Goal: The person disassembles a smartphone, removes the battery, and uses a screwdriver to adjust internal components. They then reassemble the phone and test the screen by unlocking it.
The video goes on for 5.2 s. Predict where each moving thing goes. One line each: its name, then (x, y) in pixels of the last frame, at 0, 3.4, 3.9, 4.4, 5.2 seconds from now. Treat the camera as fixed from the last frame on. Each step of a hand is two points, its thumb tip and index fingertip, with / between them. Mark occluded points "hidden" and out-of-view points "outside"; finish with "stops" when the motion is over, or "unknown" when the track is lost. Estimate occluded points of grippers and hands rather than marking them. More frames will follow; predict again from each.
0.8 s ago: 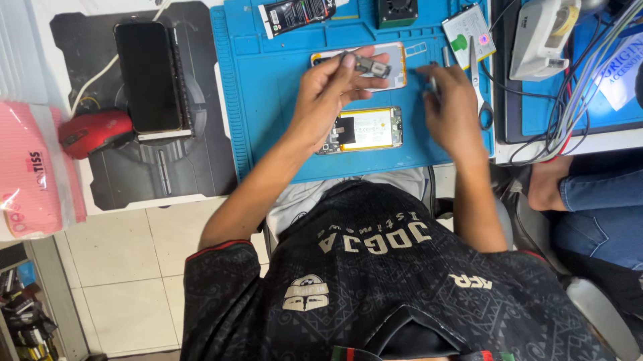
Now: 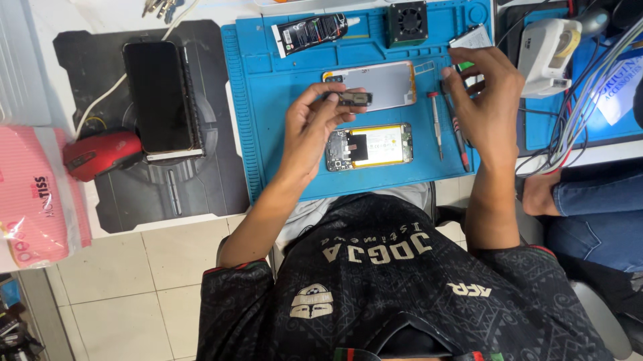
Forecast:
black phone speaker module: (348, 98) (359, 99) stops
black and red toothbrush: (455, 122) hidden hidden hidden (456, 53)
left hand: (334, 94)/(346, 88) (346, 126)/(365, 76) (348, 125)/(365, 73) (348, 124)/(363, 73) (351, 126)/(355, 95)

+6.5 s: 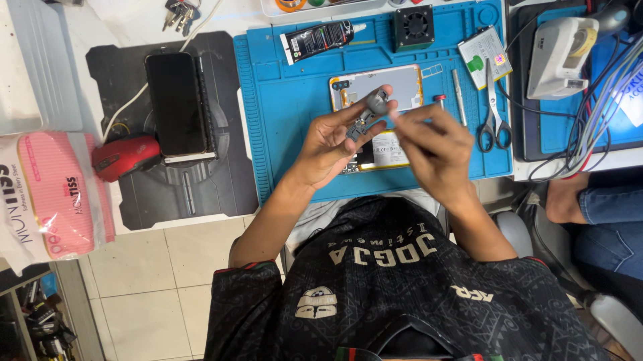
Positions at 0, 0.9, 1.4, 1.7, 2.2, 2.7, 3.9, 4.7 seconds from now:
black phone speaker module: (367, 115) (366, 118) (360, 114) (361, 123) (361, 120) (369, 123) (380, 116) (356, 110)
black and red toothbrush: (412, 119) (408, 132) (399, 142) (389, 154) (395, 150) (410, 149) (433, 71) (386, 115)
left hand: (352, 144)/(375, 95) (350, 149)/(378, 107) (347, 146)/(368, 93) (352, 157)/(372, 100) (350, 149)/(372, 97) (383, 147)/(366, 91) (358, 136)/(385, 100) (346, 137)/(358, 79)
right hand: (398, 130)/(392, 111) (388, 146)/(381, 123) (378, 160)/(371, 140) (377, 160)/(367, 140) (383, 163)/(373, 145) (383, 144)/(401, 102) (404, 95)/(410, 90) (386, 144)/(374, 115)

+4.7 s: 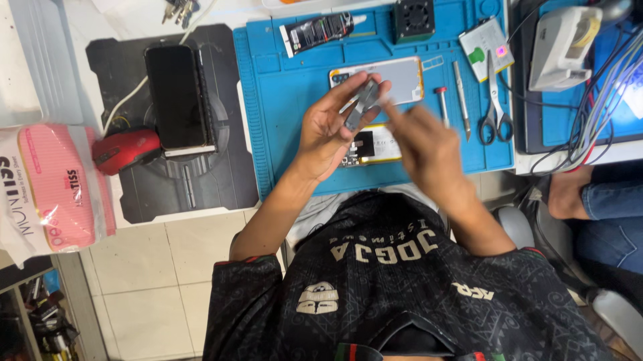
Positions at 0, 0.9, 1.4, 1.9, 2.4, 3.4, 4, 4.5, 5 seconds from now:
black phone speaker module: (362, 104) (361, 110) (375, 113) (407, 141) (405, 143) (404, 140) (405, 139) (405, 140) (408, 143)
black and red toothbrush: (392, 110) (383, 143) (515, 76) (501, 91) stops
left hand: (351, 132)/(364, 73) (349, 138)/(369, 82) (370, 144)/(372, 84) (407, 165)/(412, 111) (402, 168)/(410, 123) (406, 159)/(410, 119) (404, 156)/(406, 113) (406, 158)/(402, 122) (403, 160)/(404, 127)
right hand: (391, 139)/(380, 110) (390, 144)/(379, 123) (516, 95)/(510, 65) (451, 126)/(459, 96) (413, 137)/(408, 115) (410, 137)/(408, 115) (408, 141)/(410, 119) (409, 142)/(410, 122) (412, 149)/(412, 135)

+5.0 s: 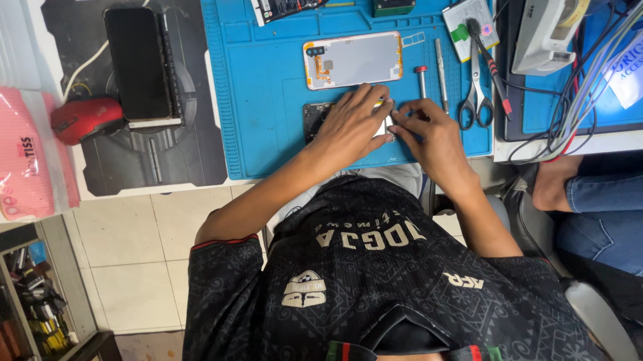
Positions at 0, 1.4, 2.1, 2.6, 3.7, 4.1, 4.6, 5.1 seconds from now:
black and red toothbrush: (490, 65) (490, 65) (487, 60) (475, 62) stops
silver screwdriver with red cap: (423, 85) (423, 85) (423, 85) (423, 85) (386, 15) (358, 7) (356, 6) (424, 63)
left hand: (386, 141)/(387, 105) (387, 133)/(388, 121) (392, 138)/(389, 112) (392, 135)/(391, 110) (397, 139)/(393, 118) (395, 141)/(392, 120) (396, 141)/(393, 118) (395, 138)/(391, 109)
right hand: (395, 128)/(395, 113) (397, 132)/(398, 104) (482, 75)/(493, 60) (431, 94)/(440, 80) (404, 20)/outside (388, 15)/outside (391, 16)/outside (432, 71)/(486, 37)

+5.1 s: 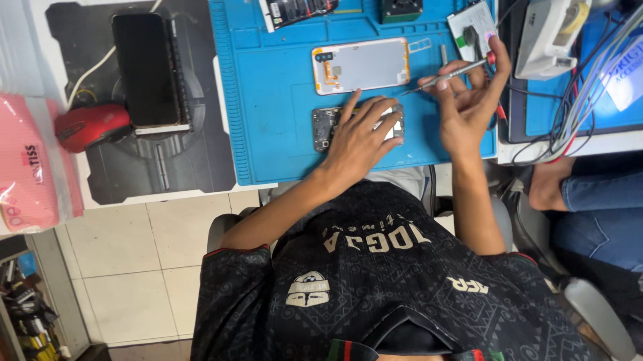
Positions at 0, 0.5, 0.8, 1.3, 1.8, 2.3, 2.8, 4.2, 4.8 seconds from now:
silver screwdriver with red cap: (449, 75) (451, 87) (451, 87) (450, 88) (448, 87) (454, 87) (453, 88) (452, 90) (454, 94)
left hand: (400, 142)/(397, 114) (398, 143)/(396, 122) (399, 144)/(396, 122) (398, 144)/(396, 121) (399, 143)/(396, 123) (398, 144)/(398, 119) (399, 145)/(399, 122) (382, 147)/(375, 109) (356, 167)/(337, 117)
right hand: (438, 77)/(493, 44) (434, 96)/(484, 66) (434, 96)/(484, 66) (432, 96)/(482, 67) (434, 93)/(480, 62) (438, 93)/(485, 64) (436, 93)/(483, 66) (434, 97)/(481, 72) (431, 100)/(482, 74)

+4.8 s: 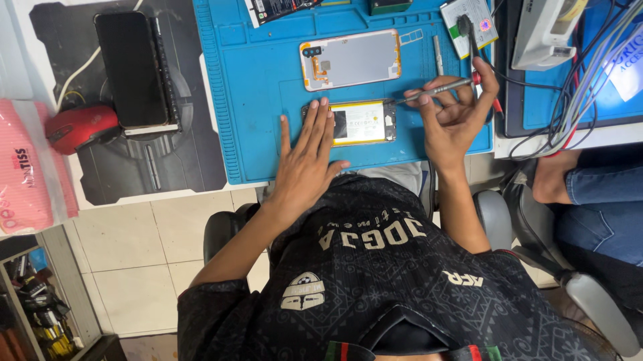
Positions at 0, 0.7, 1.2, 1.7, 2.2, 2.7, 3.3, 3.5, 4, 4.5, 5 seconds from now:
silver screwdriver with red cap: (440, 89) (432, 105) (447, 116) (465, 125) (469, 136) (465, 146) (472, 138) (465, 145) (463, 119) (455, 91) (459, 93)
left hand: (350, 164)/(329, 114) (376, 123)/(376, 112) (377, 107)/(387, 104) (389, 117)/(391, 114) (378, 117)/(390, 116) (384, 123)/(398, 122) (394, 127)/(399, 125) (394, 127)/(400, 124) (393, 122)/(398, 101) (396, 140)/(397, 102) (391, 141)/(399, 103)
right hand: (423, 94)/(476, 65) (412, 111)/(474, 80) (432, 114)/(504, 106) (443, 124)/(529, 121) (448, 131)/(542, 134) (442, 141)/(530, 153) (444, 133)/(543, 134) (442, 136)/(528, 148) (441, 120)/(521, 108) (441, 92)/(497, 69) (446, 93)/(502, 70)

